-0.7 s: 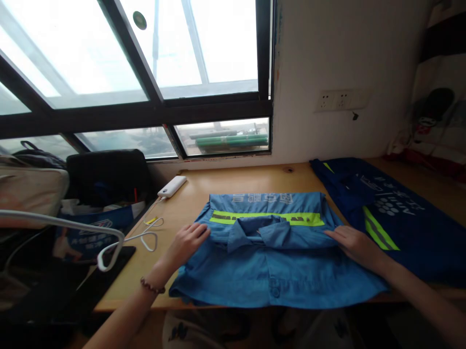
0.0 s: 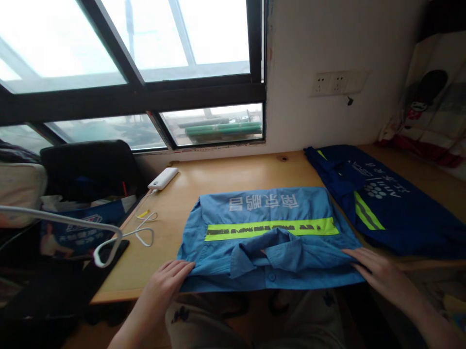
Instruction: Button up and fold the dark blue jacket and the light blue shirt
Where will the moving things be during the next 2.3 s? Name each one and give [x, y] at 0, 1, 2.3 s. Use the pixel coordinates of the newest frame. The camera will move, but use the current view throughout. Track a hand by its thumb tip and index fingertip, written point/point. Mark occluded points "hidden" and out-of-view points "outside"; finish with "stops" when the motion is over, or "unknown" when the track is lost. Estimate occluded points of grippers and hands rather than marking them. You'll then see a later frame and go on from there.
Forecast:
left hand: [184, 276]/[195, 266] [240, 236]/[241, 234] [277, 268]/[279, 252]
right hand: [355, 266]/[343, 252] [302, 251]/[298, 236] [308, 267]/[302, 269]

